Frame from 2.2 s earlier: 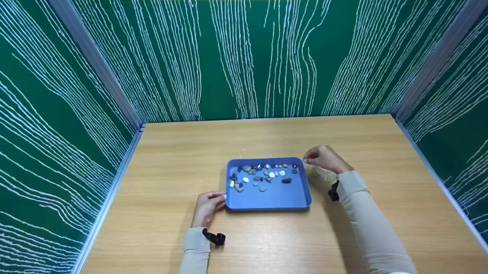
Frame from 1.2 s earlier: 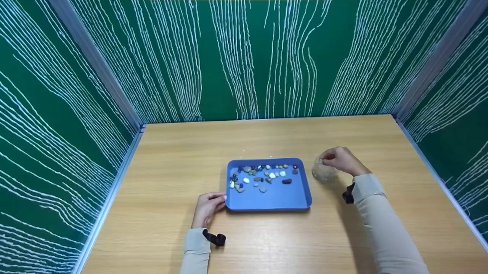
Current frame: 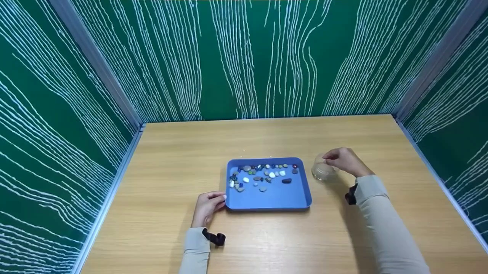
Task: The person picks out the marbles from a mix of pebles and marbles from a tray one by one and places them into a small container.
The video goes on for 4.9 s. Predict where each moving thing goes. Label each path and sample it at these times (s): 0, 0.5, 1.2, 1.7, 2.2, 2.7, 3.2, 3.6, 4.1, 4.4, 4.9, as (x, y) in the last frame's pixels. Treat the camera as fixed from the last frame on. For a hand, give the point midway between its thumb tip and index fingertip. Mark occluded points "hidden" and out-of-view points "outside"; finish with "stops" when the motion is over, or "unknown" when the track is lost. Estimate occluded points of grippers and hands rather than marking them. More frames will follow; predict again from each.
right hand: (334, 158) (334, 160) (325, 157) (311, 154) (297, 153) (288, 155) (282, 159) (282, 161) (282, 165) stops

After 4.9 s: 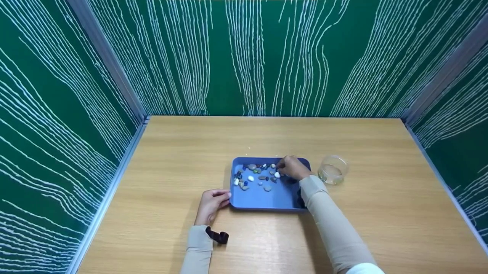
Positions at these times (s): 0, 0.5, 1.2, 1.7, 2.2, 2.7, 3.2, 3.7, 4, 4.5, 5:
blue glass marble: (278, 167) (277, 167) (278, 167) (281, 164) (289, 162) (297, 162) (308, 162) (318, 162) (324, 163) (331, 164) (333, 165)
right hand: (287, 168) (287, 169) (289, 167) (290, 164) (298, 162) (306, 161) (318, 161) (327, 161) (334, 161) (341, 163) (342, 165)

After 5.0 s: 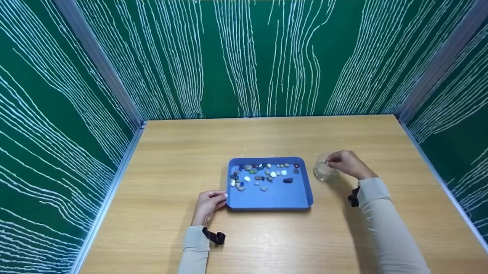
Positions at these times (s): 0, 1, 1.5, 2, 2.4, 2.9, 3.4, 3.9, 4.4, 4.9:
right hand: (336, 162) (340, 162) (339, 162) (335, 160) (330, 160) (319, 157) (304, 156) (293, 156) (284, 158) (279, 159)

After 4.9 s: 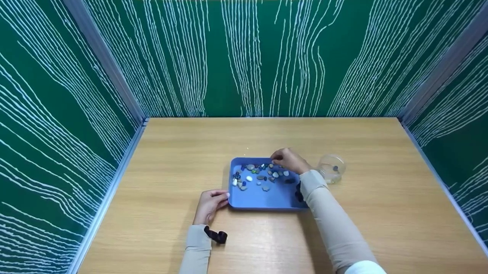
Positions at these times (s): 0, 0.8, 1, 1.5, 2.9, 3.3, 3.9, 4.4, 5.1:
dark green glass marble: (267, 165) hidden hidden hidden (266, 167) (268, 167) (271, 167) (277, 164) (288, 163)
right hand: (281, 159) (274, 165) (274, 166) (274, 167) (275, 169) (277, 169) (281, 168) (286, 165) (297, 163)

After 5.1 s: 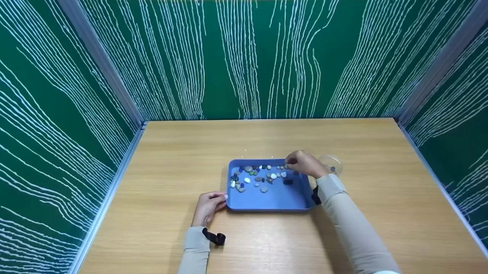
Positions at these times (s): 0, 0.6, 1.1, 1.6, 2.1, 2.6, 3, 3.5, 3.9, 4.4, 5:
dark green glass marble: (286, 164) (300, 163) (311, 164) (324, 165) (328, 166) hidden hidden hidden hidden hidden hidden
right hand: (295, 163) (310, 164) (321, 163) (334, 164) (338, 164) (338, 163) (334, 162) (323, 159) (313, 157) (299, 157) (283, 160)

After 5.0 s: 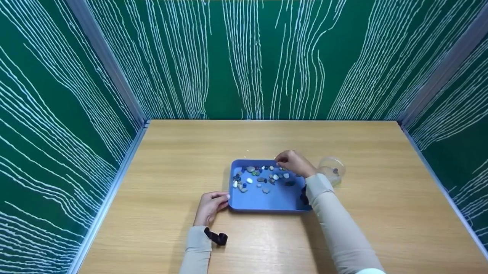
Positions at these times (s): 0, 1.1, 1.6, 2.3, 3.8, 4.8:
dark glass marble: (262, 169) hidden hidden (261, 170) (267, 168) (283, 164)
right hand: (286, 161) (272, 167) (270, 169) (273, 171) (275, 169) (292, 165)

